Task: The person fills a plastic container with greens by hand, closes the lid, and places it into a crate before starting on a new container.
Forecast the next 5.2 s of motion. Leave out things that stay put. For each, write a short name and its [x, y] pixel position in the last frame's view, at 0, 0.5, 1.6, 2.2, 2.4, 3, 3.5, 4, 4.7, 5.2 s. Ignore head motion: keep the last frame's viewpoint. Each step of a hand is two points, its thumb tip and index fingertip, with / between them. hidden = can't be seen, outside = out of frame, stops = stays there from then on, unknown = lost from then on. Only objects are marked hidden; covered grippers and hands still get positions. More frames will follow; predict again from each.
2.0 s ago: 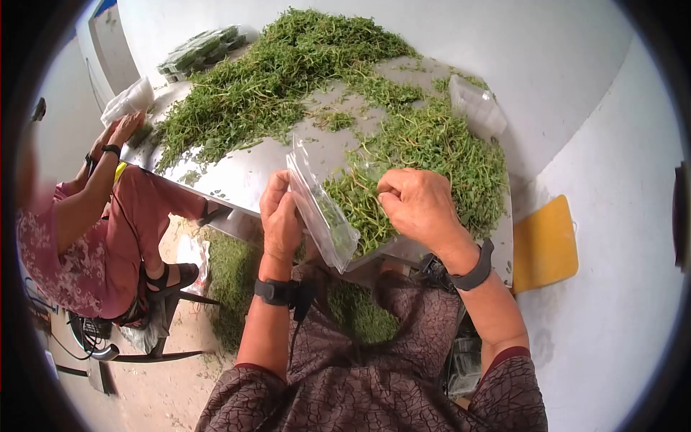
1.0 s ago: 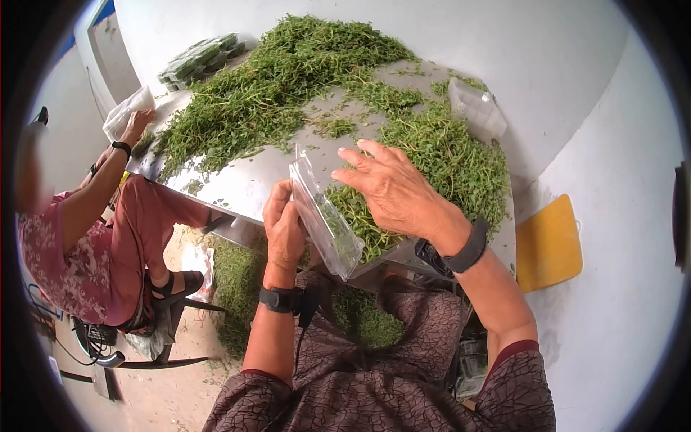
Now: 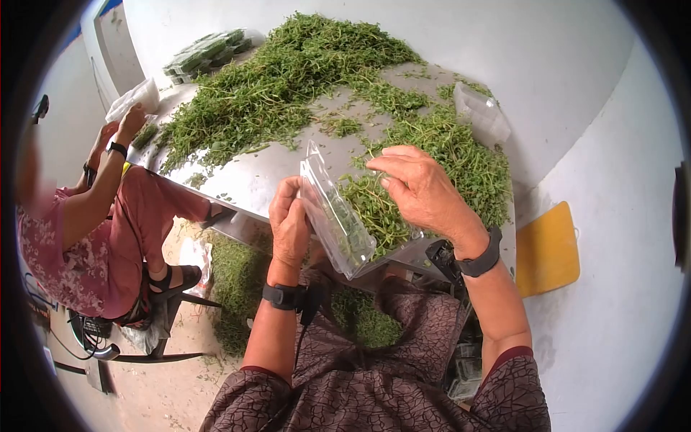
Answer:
right hand: [385, 182]/[373, 168] [386, 193]/[373, 174] [393, 225]/[382, 205] [382, 196]/[383, 167] [373, 199]/[372, 172] [374, 198]/[371, 183] [377, 201]/[372, 184] [455, 189]/[457, 183] [463, 195]/[469, 194] [463, 184]/[465, 180]

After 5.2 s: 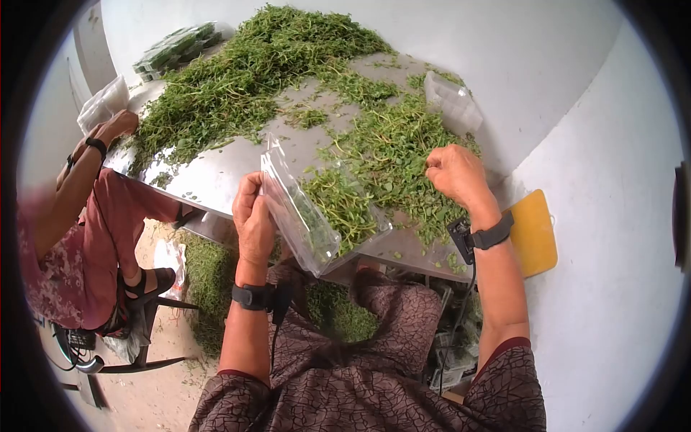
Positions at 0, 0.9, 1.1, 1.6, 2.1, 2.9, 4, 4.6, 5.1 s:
clear plastic clamshell container: [327, 210] [324, 213] [323, 214] [324, 211] [327, 209] [329, 208] [341, 216] stops
small pinch of leafy greens: [424, 170] [369, 152] [336, 162] hidden hidden hidden hidden hidden hidden
left hand: [267, 187]/[270, 186] [266, 186]/[271, 184] [266, 187]/[271, 185] [266, 186]/[270, 187] [266, 186]/[270, 187] [266, 195]/[272, 178] [277, 217]/[276, 214] [272, 193]/[280, 190] [285, 172]/[314, 177]
right hand: [433, 173]/[435, 169] [384, 156]/[376, 154] [353, 167]/[347, 161] [366, 175]/[357, 159] [366, 189]/[359, 172] [387, 210]/[389, 186] [422, 216]/[390, 209] [398, 215]/[387, 206] [402, 209]/[390, 201]

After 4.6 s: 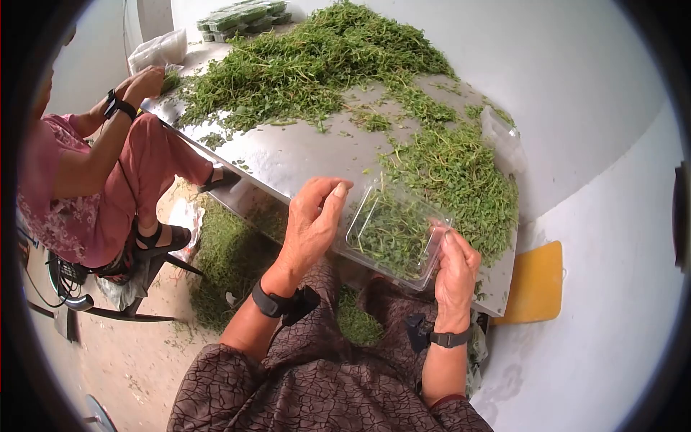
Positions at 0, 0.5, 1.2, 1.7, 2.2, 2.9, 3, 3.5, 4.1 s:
left hand: [339, 185]/[343, 185] [355, 168]/[377, 180] [370, 153]/[396, 177] [373, 150]/[398, 178] [375, 148]/[406, 181] [373, 145]/[399, 189] [373, 145]/[394, 198] [322, 163]/[359, 171] [348, 208]/[365, 213]

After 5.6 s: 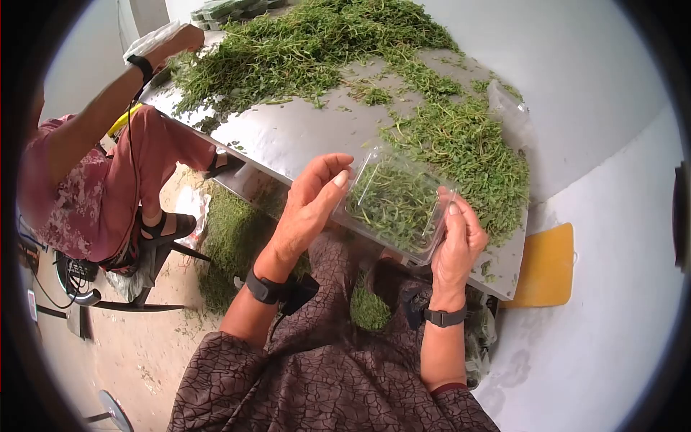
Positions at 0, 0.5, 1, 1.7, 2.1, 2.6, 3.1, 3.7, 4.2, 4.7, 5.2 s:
clear plastic clamshell container: [394, 204] [395, 202] [397, 205] [391, 222] [390, 226] [390, 212] [396, 197] stops
left hand: [345, 176]/[353, 162] [372, 139]/[391, 164] [368, 143]/[380, 153] [360, 160]/[370, 165] [362, 160]/[377, 165] [337, 128]/[356, 132] [342, 176]/[345, 144] [341, 161]/[356, 150] stops
right hand: [451, 207]/[447, 190] [450, 207]/[445, 191] [451, 208]/[447, 192] [455, 207]/[448, 201] [455, 208]/[446, 201] [453, 205]/[445, 199] [466, 203]/[447, 203] [482, 205]/[430, 186] [490, 192]/[433, 175] [476, 181]/[420, 174] [472, 166]/[417, 166]

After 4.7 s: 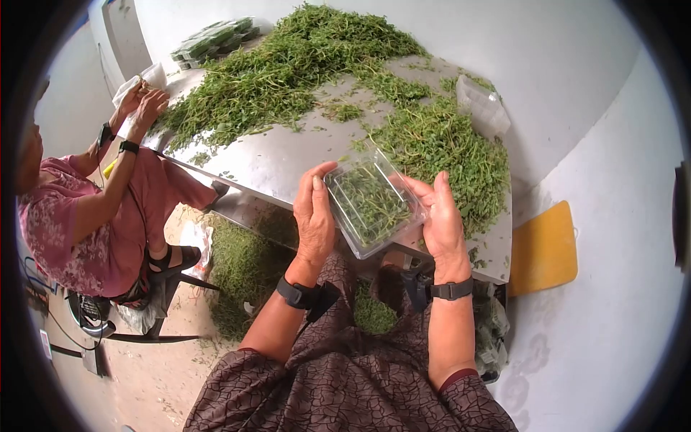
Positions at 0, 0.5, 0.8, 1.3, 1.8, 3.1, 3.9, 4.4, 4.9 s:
clear plastic clamshell container: [373, 201] [372, 202] [372, 202] [371, 202] [371, 203] [366, 298] [358, 327] [350, 321] [358, 331]
left hand: [315, 177]/[331, 165] [315, 176]/[332, 166] [314, 176]/[331, 166] [318, 178]/[330, 169] [318, 178]/[331, 169] [328, 255]/[330, 261] [309, 304]/[312, 303] [313, 283]/[313, 286] [315, 299]/[323, 296]
right hand: [443, 172]/[393, 176] [436, 159]/[389, 169] [436, 162]/[386, 175] [424, 181]/[408, 173] [425, 205]/[416, 218] [419, 262]/[418, 271] [422, 311]/[428, 311] [401, 303]/[399, 305] [410, 308]/[400, 306]

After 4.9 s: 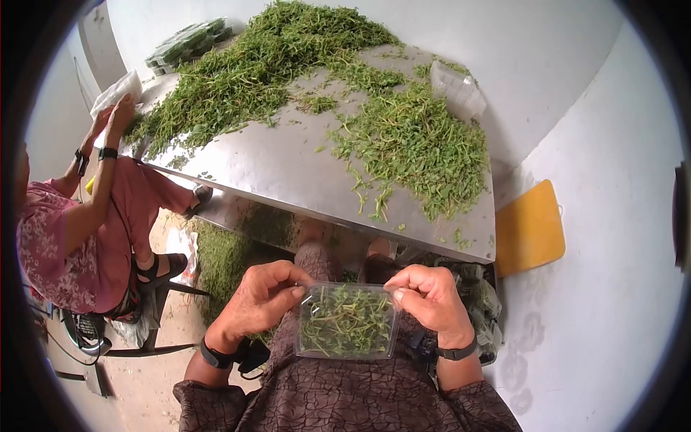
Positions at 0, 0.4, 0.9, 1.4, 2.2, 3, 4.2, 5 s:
clear plastic clamshell container: [347, 321] [349, 319] [354, 310] [359, 311] [365, 294] [356, 287] [354, 302] [359, 300]
left hand: [301, 291]/[308, 287] [305, 288]/[316, 284] [316, 276]/[323, 275] [322, 278]/[330, 277] [329, 265]/[331, 260] [329, 289]/[333, 279] [341, 301]/[342, 289] [348, 291]/[348, 279]
right hand: [397, 293]/[387, 291] [404, 293]/[393, 292] [405, 285]/[396, 284] [404, 283]/[399, 282] [421, 276]/[415, 272] [383, 288]/[384, 267] [367, 293]/[370, 290] [373, 289]/[376, 286]

